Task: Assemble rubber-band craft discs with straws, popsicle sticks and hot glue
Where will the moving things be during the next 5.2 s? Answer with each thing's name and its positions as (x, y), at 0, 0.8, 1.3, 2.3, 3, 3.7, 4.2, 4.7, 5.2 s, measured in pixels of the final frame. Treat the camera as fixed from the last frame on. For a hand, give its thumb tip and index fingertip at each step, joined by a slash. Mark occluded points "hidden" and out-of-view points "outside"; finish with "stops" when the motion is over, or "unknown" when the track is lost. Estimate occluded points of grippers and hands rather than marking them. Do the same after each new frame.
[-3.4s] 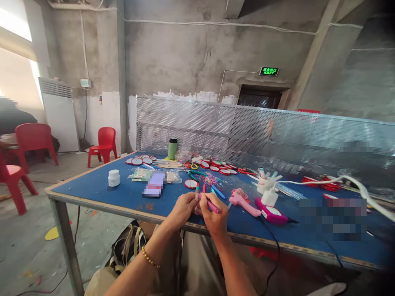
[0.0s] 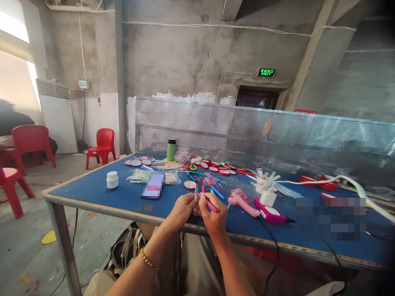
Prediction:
pink marker pen: (210, 206) (210, 206) (210, 205) (210, 206) (229, 202) (238, 220) (235, 211) (221, 191) (216, 193)
left hand: (201, 198)/(198, 208) (201, 198)/(198, 207) (201, 199)/(197, 208) (200, 198)/(198, 207) (198, 198)/(198, 200) (201, 196)/(199, 200) (200, 199)/(198, 200) (202, 201)/(202, 205) (198, 201)/(199, 206)
right hand: (203, 196)/(199, 199) (203, 197)/(199, 199) (202, 196)/(198, 198) (202, 197)/(198, 202) (220, 191)/(218, 187) (229, 215)/(227, 207) (237, 209)/(237, 198) (220, 192)/(220, 196) (208, 188)/(210, 193)

